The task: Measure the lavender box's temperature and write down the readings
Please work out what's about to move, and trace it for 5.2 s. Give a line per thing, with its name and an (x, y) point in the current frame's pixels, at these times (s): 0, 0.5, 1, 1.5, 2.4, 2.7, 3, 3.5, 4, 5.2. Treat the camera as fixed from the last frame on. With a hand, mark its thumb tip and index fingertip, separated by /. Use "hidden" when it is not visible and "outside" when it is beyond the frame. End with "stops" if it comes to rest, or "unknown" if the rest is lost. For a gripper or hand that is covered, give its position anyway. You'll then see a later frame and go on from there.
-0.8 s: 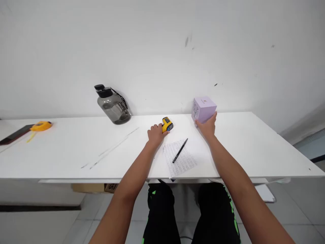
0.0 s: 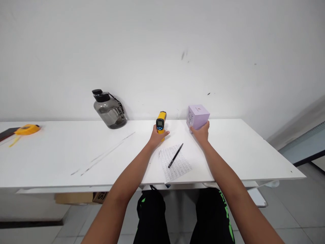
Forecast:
yellow infrared thermometer: (161, 122) (173, 126) (171, 124) (172, 125) (172, 125) (171, 125) (172, 125) (171, 125) (173, 125) (164, 122)
lavender box: (198, 117) (193, 117) (189, 119) (187, 121) (186, 121) (186, 122) (186, 121) (187, 121) (187, 120) (198, 117)
left hand: (170, 131)/(162, 127) (175, 135)/(171, 129) (175, 134)/(171, 131) (176, 135)/(172, 132) (176, 135)/(172, 132) (175, 135)/(172, 132) (176, 135)/(172, 133) (175, 135)/(172, 133) (176, 136)/(173, 133) (172, 138)/(161, 121)
right hand: (191, 126)/(206, 119) (188, 128)/(202, 118) (184, 129)/(196, 118) (183, 130)/(193, 119) (183, 130)/(194, 119) (183, 130)/(193, 119) (183, 130)/(194, 119) (183, 131)/(194, 119) (183, 131)/(195, 119) (190, 126)/(208, 118)

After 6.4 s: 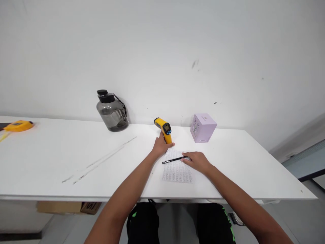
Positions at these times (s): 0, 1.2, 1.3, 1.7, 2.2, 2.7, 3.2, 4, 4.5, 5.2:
yellow infrared thermometer: (164, 128) (172, 129) stops
black pen: (175, 159) (205, 155) (207, 153) (203, 150) (202, 149) stops
right hand: (182, 159)/(181, 155) (191, 150)/(189, 149) (191, 151)/(190, 147) (189, 147)/(189, 155) stops

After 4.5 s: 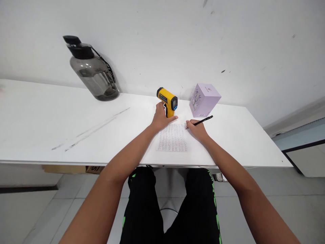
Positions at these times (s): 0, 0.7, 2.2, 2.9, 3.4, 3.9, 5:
lavender box: (205, 100) (205, 100) (205, 100) (205, 100) (202, 98) hidden (187, 101)
black pen: (200, 121) (200, 122) (186, 135) stops
left hand: (177, 117)/(167, 103) (177, 117)/(168, 104) (178, 116)/(166, 99) (177, 115)/(163, 98) (173, 116)/(168, 103) (173, 116)/(172, 105) (172, 117)/(173, 109)
right hand: (187, 122)/(187, 129) (188, 121)/(188, 129) (186, 126)/(181, 122) (197, 115)/(203, 107) (193, 114)/(203, 104) unknown

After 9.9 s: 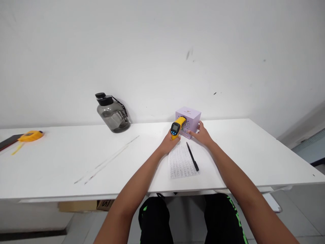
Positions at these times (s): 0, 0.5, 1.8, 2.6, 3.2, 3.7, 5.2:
yellow infrared thermometer: (177, 127) (178, 126) (177, 127) (176, 126) (174, 126) (174, 125) (168, 126)
left hand: (180, 137)/(178, 129) (180, 137)/(178, 130) (180, 137)/(178, 130) (182, 136)/(178, 134) (181, 135)/(177, 132) (179, 135)/(174, 130) (178, 135)/(171, 133)

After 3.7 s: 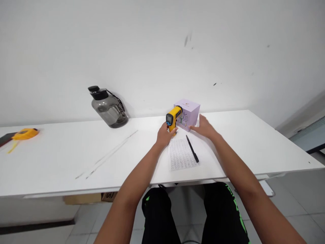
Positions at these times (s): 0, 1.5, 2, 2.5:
black pen: (192, 149) (194, 151) (207, 154) (207, 135)

